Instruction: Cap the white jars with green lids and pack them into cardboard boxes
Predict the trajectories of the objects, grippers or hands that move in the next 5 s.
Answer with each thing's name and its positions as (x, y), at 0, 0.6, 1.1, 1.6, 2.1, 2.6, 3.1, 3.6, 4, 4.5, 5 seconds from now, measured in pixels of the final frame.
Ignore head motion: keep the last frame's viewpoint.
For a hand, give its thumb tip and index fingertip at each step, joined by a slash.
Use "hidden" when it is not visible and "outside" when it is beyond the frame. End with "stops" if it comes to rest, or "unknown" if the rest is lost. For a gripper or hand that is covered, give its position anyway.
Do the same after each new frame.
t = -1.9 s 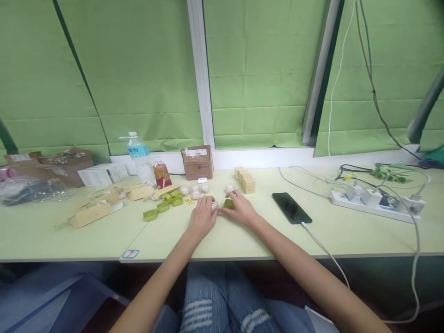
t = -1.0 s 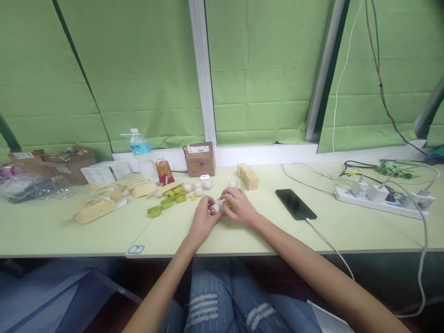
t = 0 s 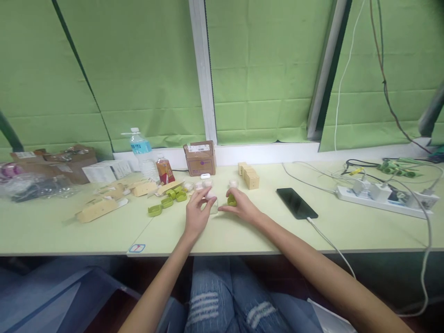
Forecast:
round white jar insert: (210, 194) (221, 198) (219, 198) (220, 199) (220, 198) (219, 200) (220, 201) (223, 203) (223, 205) (221, 205) (220, 201)
green lid: (232, 200) (227, 200) (227, 201) (226, 201) (226, 200) (221, 196) (224, 198) (226, 200) (223, 202) (219, 204) (218, 203)
left hand: (215, 198)/(212, 188) (222, 201)/(219, 194) (221, 200)/(216, 196) (221, 200)/(217, 195) (226, 202)/(220, 196) (222, 204)/(221, 195) (223, 206)/(222, 196) (226, 208)/(226, 196) (227, 210)/(226, 202) (225, 208)/(223, 206) (226, 205)/(224, 197)
right hand: (219, 208)/(226, 199) (220, 206)/(217, 187) (222, 206)/(217, 193) (221, 207)/(217, 194) (224, 205)/(217, 193) (223, 199)/(218, 198) (225, 201)/(220, 200) (228, 200)/(222, 202) (225, 201)/(217, 198) (223, 198)/(221, 207) (224, 196)/(220, 201)

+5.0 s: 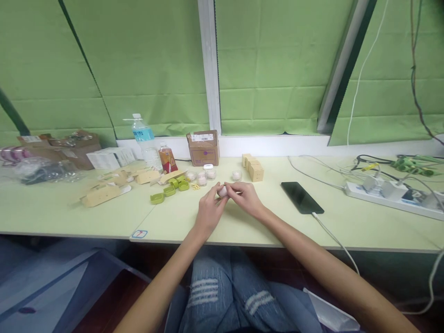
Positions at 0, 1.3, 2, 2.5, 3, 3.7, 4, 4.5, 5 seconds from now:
round white jar insert: (223, 191) (221, 193) (223, 194) (221, 191) (218, 187) (217, 184) (224, 188) (225, 188) (217, 181)
green lid: (220, 193) (219, 195) (220, 194) (227, 189) (227, 189) (230, 187) (233, 185) (232, 185) (227, 184)
left hand: (228, 196)/(226, 188) (229, 195)/(221, 195) (229, 195)/(224, 188) (228, 193)/(223, 184) (223, 186)/(220, 184) (225, 185)/(222, 179) (228, 192)/(230, 181) (229, 193)/(231, 181) (221, 183)/(216, 177)
right hand: (227, 187)/(222, 192) (226, 187)/(233, 199) (225, 188)/(223, 194) (223, 203)/(219, 186) (221, 197)/(218, 184) (223, 193)/(226, 184) (224, 192)/(228, 185) (224, 193)/(230, 184) (227, 192)/(224, 176)

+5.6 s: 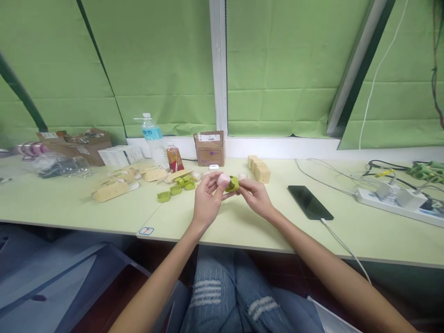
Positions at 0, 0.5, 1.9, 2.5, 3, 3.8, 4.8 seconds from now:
round white jar insert: (223, 181) (224, 184) (232, 189) stops
left hand: (229, 181)/(224, 175) (230, 188)/(226, 178) (235, 192)/(238, 182) (234, 192)/(229, 175) (232, 190)/(231, 183) stops
right hand: (236, 187)/(232, 191) (236, 187)/(230, 179) (238, 187)/(231, 186) (233, 187)/(229, 179) (232, 195)/(229, 179) stops

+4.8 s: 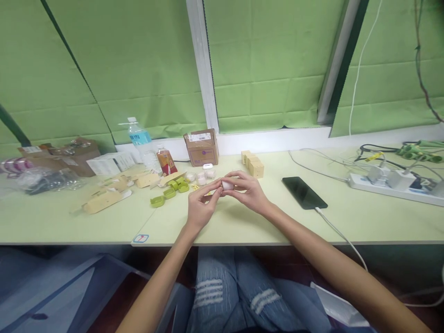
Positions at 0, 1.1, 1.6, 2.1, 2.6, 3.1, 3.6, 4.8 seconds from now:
round white jar insert: (228, 186) hidden (205, 186) hidden hidden hidden hidden hidden
green lid: hidden (197, 182) (199, 181) (194, 180) (199, 185) (213, 192) stops
small clear jar: hidden (210, 198) (210, 198) (212, 194) (216, 195) (219, 197) (221, 197) (214, 198)
left hand: (223, 191)/(223, 184) (210, 187)/(200, 181) (207, 184)/(200, 183) (205, 184)/(197, 182) (210, 187)/(203, 184) (218, 198)/(213, 196) (217, 196)/(215, 194) (175, 177)/(167, 178)
right hand: (225, 192)/(220, 180) (212, 204)/(218, 180) (218, 202)/(213, 184) (208, 202)/(213, 189) (211, 202)/(215, 182) (211, 207)/(211, 177) (211, 207)/(210, 179) (210, 206)/(210, 193)

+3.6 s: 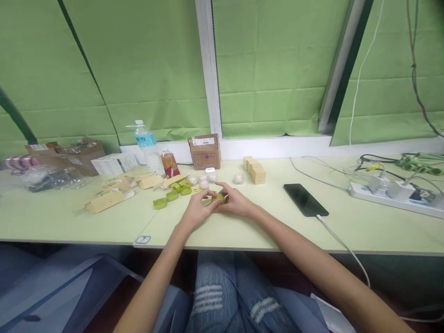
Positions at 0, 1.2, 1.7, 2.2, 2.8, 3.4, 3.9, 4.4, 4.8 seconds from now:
green lid: (220, 197) (216, 196) (216, 197) (216, 197) (233, 187) (233, 187) hidden hidden hidden
small tan cardboard box: (173, 180) (175, 179) (171, 178) (165, 176) (210, 178) (219, 183) (217, 192) (215, 200) (215, 195)
left hand: (220, 199)/(217, 198) (178, 179)/(170, 180) unknown
right hand: (213, 211)/(213, 183) (212, 210)/(212, 196) (212, 210)/(213, 196) (212, 209)/(213, 196) (219, 197)/(217, 170) (223, 189)/(228, 164) (220, 199)/(216, 177) (215, 207)/(216, 182) (218, 202)/(210, 179)

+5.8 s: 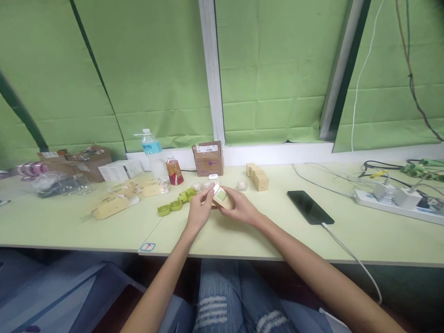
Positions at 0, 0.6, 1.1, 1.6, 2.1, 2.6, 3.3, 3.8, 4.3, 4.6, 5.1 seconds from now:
green lid: hidden hidden hidden (235, 197) (232, 191) (224, 190) (221, 196) hidden hidden hidden hidden
small clear jar: hidden hidden hidden hidden (232, 196) (222, 195) hidden hidden hidden hidden hidden
small tan cardboard box: (221, 196) (221, 198) (230, 200) (202, 190) (216, 200) (216, 206) (219, 207) stops
left hand: (216, 189)/(218, 184) (222, 195)/(224, 188) (235, 215)/(232, 186) (208, 186)/(207, 185) (223, 196)/(216, 199) (217, 196)/(214, 203) (214, 189)/(220, 195) (222, 195)/(222, 200) (220, 193)/(223, 197) (215, 188)/(222, 198) (221, 193)/(222, 197)
right hand: (222, 209)/(215, 187) (220, 208)/(214, 186) (222, 194)/(221, 194) (232, 190)/(231, 192) (227, 196)/(233, 194) (219, 200)/(221, 183) (217, 204)/(216, 192) (230, 191)/(230, 185) (223, 199)/(217, 194) (222, 197)/(216, 198) (222, 201)/(216, 201)

